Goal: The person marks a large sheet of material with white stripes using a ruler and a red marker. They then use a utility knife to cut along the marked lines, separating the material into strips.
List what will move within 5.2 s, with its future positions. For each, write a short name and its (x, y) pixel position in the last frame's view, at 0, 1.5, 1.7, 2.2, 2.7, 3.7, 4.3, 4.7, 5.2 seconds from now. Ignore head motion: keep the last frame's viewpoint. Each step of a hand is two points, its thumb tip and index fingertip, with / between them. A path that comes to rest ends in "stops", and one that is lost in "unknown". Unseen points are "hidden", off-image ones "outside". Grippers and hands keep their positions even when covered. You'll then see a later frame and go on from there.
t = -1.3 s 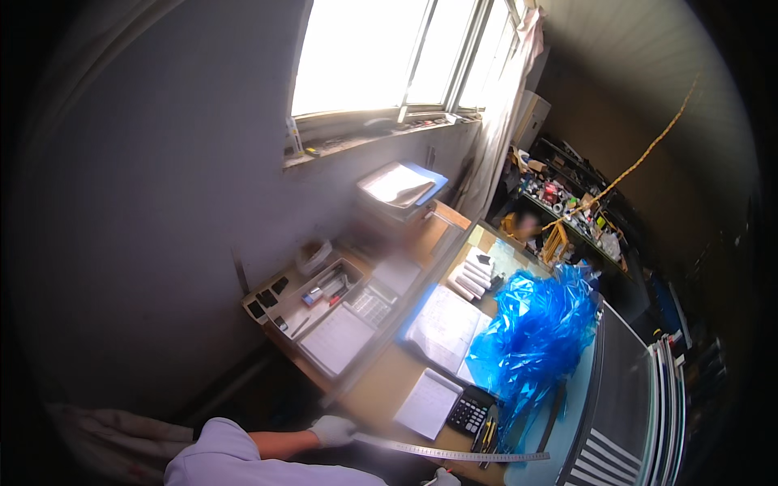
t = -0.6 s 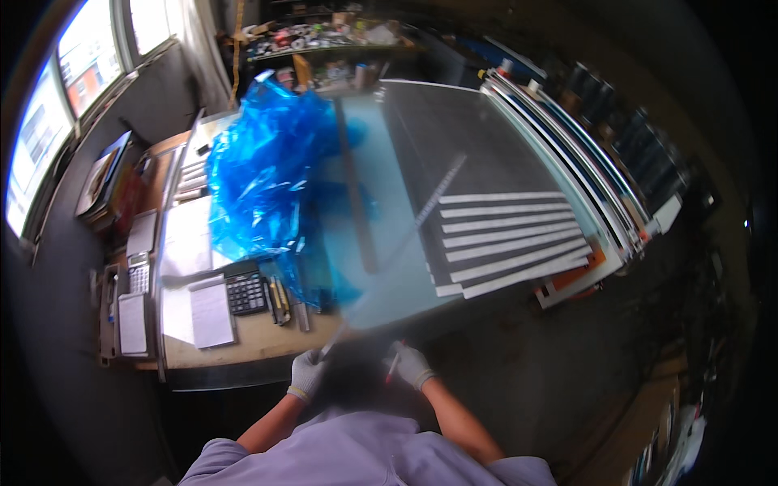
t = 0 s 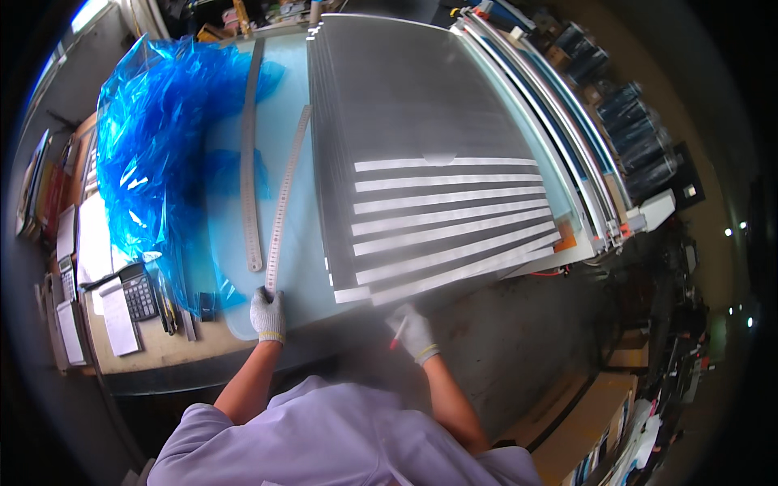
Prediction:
steel ruler: (284, 194) (272, 227) stops
red and white marker: (399, 332) (436, 281) (437, 281) (444, 248) (396, 172) (392, 200) (396, 216) (388, 233) (386, 256)
bunch of gray mesh sheets with white edges: (413, 91) (413, 91) (413, 91) (413, 91) (410, 97) (408, 115) (411, 118) (413, 126) (411, 140)
left hand: (279, 293)/(271, 293) (365, 287)/(357, 280) (350, 275)/(356, 274) (349, 257)/(353, 251) (344, 177)/(345, 178) (354, 178)/(349, 173) (351, 207)/(347, 204) (352, 214)/(354, 214) (352, 246)/(346, 231)
right hand: (387, 320)/(396, 316) (436, 276)/(426, 261) (438, 271)/(425, 260) (431, 254)/(430, 232) (384, 181)/(387, 154) (384, 188)/(380, 177) (391, 201)/(382, 192) (386, 217)/(375, 202) (381, 245)/(372, 223)

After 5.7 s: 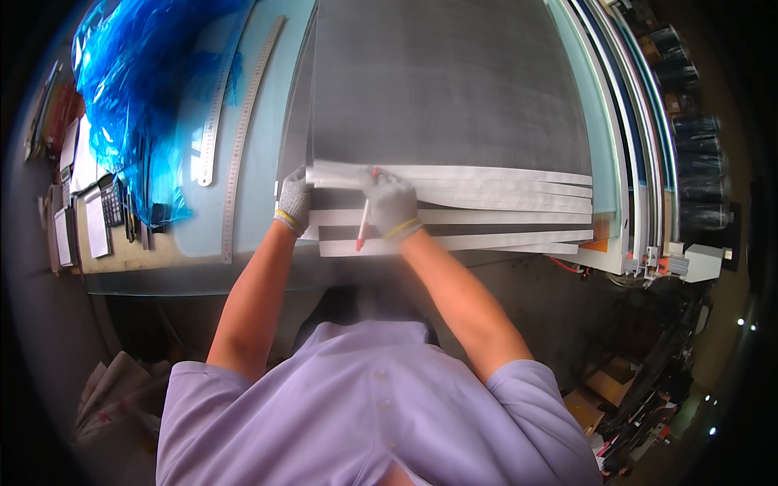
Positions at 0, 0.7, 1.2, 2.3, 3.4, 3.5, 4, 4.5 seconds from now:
red and white marker: (366, 214) (381, 213) (377, 271) (509, 187) (549, 176) (549, 175) (458, 239) (454, 232)
bunch of gray mesh sheets with white edges: (444, 85) (443, 92) (490, 127) (510, 48) (478, 21) stops
left hand: (315, 175)/(323, 167) (329, 191)/(335, 187) (290, 174)/(311, 180) (335, 81)/(333, 83) (297, 146)/(299, 148) (305, 209)/(309, 207) (357, 218)/(355, 207) (351, 198)/(354, 193)
right hand: (371, 185)/(366, 174) (381, 193)/(371, 181) (381, 248)/(379, 234) (514, 176)/(528, 180) (548, 167)/(559, 169) (545, 167)/(554, 171) (457, 220)/(459, 210) (461, 220)/(457, 212)

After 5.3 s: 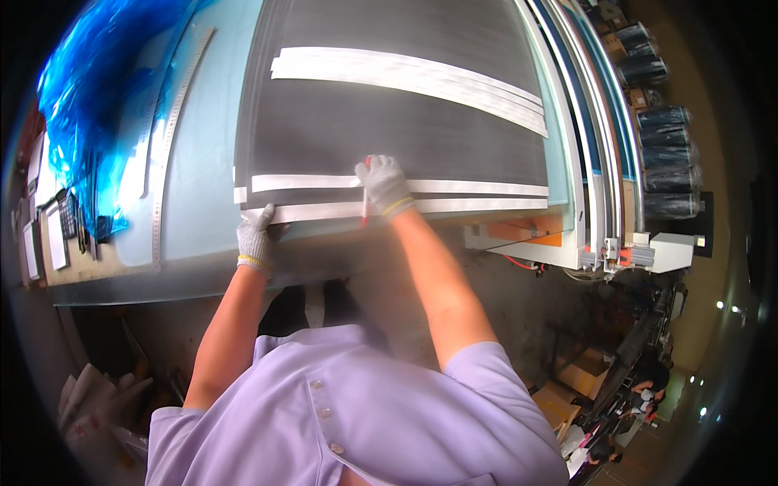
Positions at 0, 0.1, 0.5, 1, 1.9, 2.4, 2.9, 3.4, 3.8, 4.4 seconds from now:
red and white marker: (366, 194) (368, 194) (365, 221) (372, 213) (356, 238) (348, 229) (335, 249) (367, 215) (384, 210) (387, 187)
gray mesh sheet with white edge: (419, 204) (419, 204) (397, 206) (405, 190) (403, 226) (396, 207) (389, 210) (393, 208) (403, 206) (400, 189)
left hand: (270, 204)/(267, 203) (270, 206)/(271, 205) (287, 221)/(288, 218) (297, 204)/(294, 196) (273, 224)/(248, 221) (276, 234)/(260, 228) (285, 233)/(271, 232) (280, 232)/(277, 234) (280, 236)/(273, 229) (277, 245)/(277, 238)
right hand: (364, 173)/(364, 171) (367, 177)/(367, 171) (361, 201)/(356, 190) (375, 183)/(377, 180) (353, 220)/(352, 215) (342, 203)/(344, 193) (342, 242)/(331, 236) (351, 218)/(354, 192) (381, 206)/(372, 182) (372, 190)/(376, 169)

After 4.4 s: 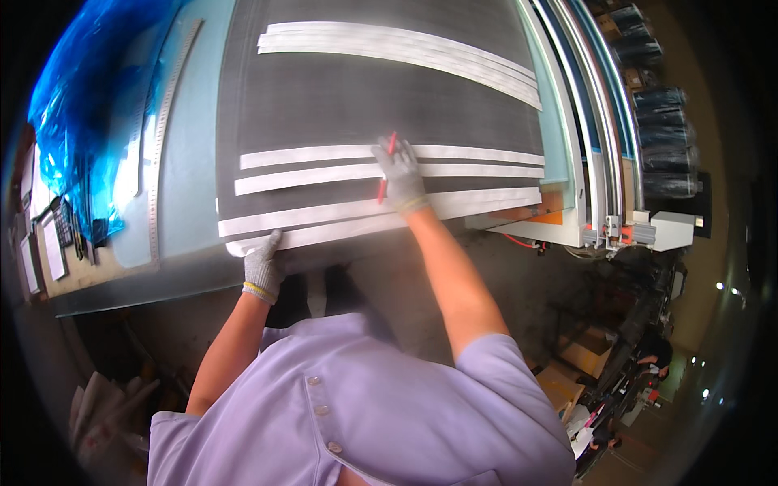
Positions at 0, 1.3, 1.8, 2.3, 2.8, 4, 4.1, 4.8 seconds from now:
red and white marker: (388, 169) (385, 184) (404, 172) (381, 189) (377, 193) (370, 223) (376, 223) (377, 209)
gray mesh sheet with white edge: (407, 142) (396, 135) (418, 135) (394, 122) stops
gray mesh sheet with white edge: (401, 170) (403, 161) (426, 160) (394, 149) stops
gray mesh sheet with white edge: (395, 204) (395, 204) (395, 204) (381, 191) (394, 196) (385, 177) stops
gray mesh sheet with white edge: hidden hidden hidden hidden (389, 216) (366, 215) (369, 215) (375, 211)
left hand: (278, 234)/(277, 228) (289, 234)/(287, 230) (262, 205)/(272, 202) (297, 177)/(296, 170) (297, 227)/(299, 219) (314, 236)/(307, 225) stops
right hand: (372, 173)/(376, 151) (377, 169)/(377, 172) (402, 154)/(397, 153) (375, 180)/(372, 165) (373, 187)/(367, 170) (365, 220)/(358, 208) (371, 217)/(365, 207) (371, 196)/(368, 187)

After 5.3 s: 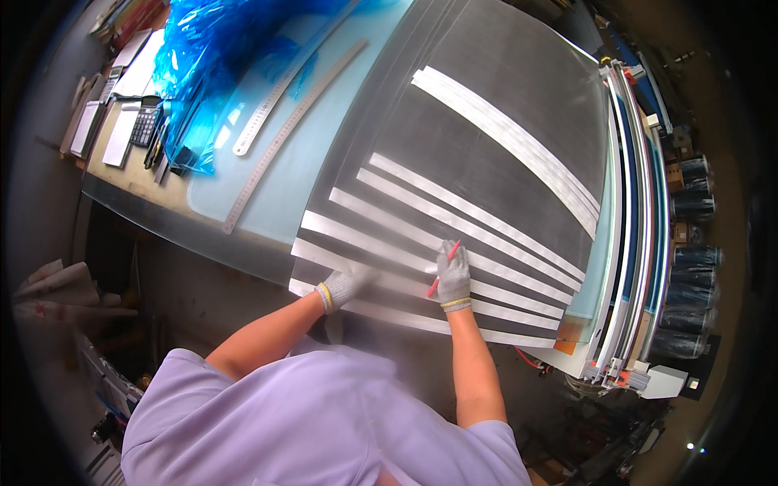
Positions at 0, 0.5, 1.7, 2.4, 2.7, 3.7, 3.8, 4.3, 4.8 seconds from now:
steel ruler: (282, 131) (282, 131) (282, 131) (282, 131) (282, 131) (282, 131) (282, 131) (302, 121) (281, 169)
red and white marker: (444, 269) (457, 270) (481, 231) (477, 224) (481, 224) (496, 209) (501, 215) (440, 262) (442, 256)
bunch of gray mesh sheets with white edges: (529, 70) (529, 70) (518, 67) (525, 95) (517, 103) (505, 83) stops
gray mesh sheet with white edge: (444, 272) (438, 273) (458, 262) stops
left hand: (378, 277)/(372, 273) (364, 275)/(364, 280) (417, 50)/(418, 66) (380, 97)/(376, 99) (379, 99)/(374, 102) (345, 130)/(347, 130) (314, 163)/(317, 163) (248, 215)/(246, 211) (219, 289)/(211, 270)
right hand: (440, 260)/(442, 246) (440, 264)/(454, 250) (470, 222)/(485, 213) (469, 218)/(485, 212) (472, 216)/(486, 213) (514, 197)/(504, 195) (518, 205)/(507, 201) (433, 254)/(441, 244) (451, 242)/(449, 241)

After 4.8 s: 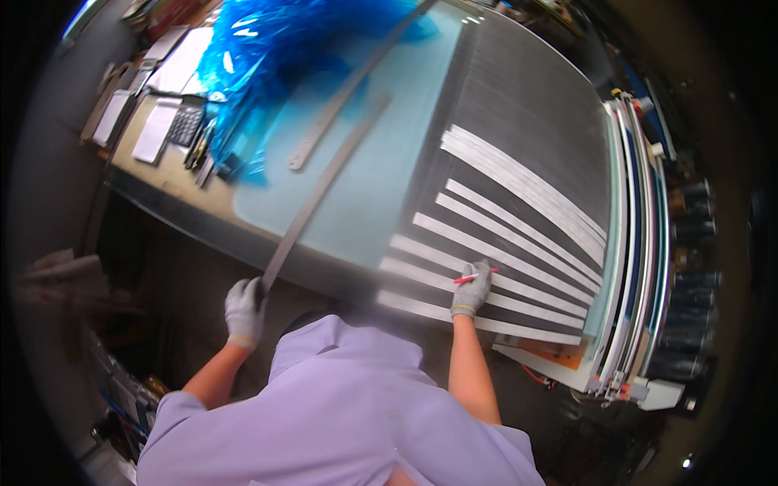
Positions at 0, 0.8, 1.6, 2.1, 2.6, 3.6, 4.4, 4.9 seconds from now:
steel ruler: (322, 185) (587, 245) (521, 221) (511, 200) (508, 199) (514, 202) (513, 194) (513, 193)
red and white marker: (474, 277) (568, 286) (534, 243) (539, 223) (542, 223) (542, 224) (491, 199) (489, 199)
left hand: (263, 298)/(257, 279) (369, 276)/(367, 258) (439, 179)/(436, 175) (447, 167)/(448, 162) stops
right hand: (483, 265)/(481, 264) (566, 257)/(556, 262) (520, 236)/(529, 235) (523, 217)/(535, 213) (526, 217)/(539, 210) (527, 215)/(541, 208) (476, 187)/(477, 188) (474, 188)/(476, 189)

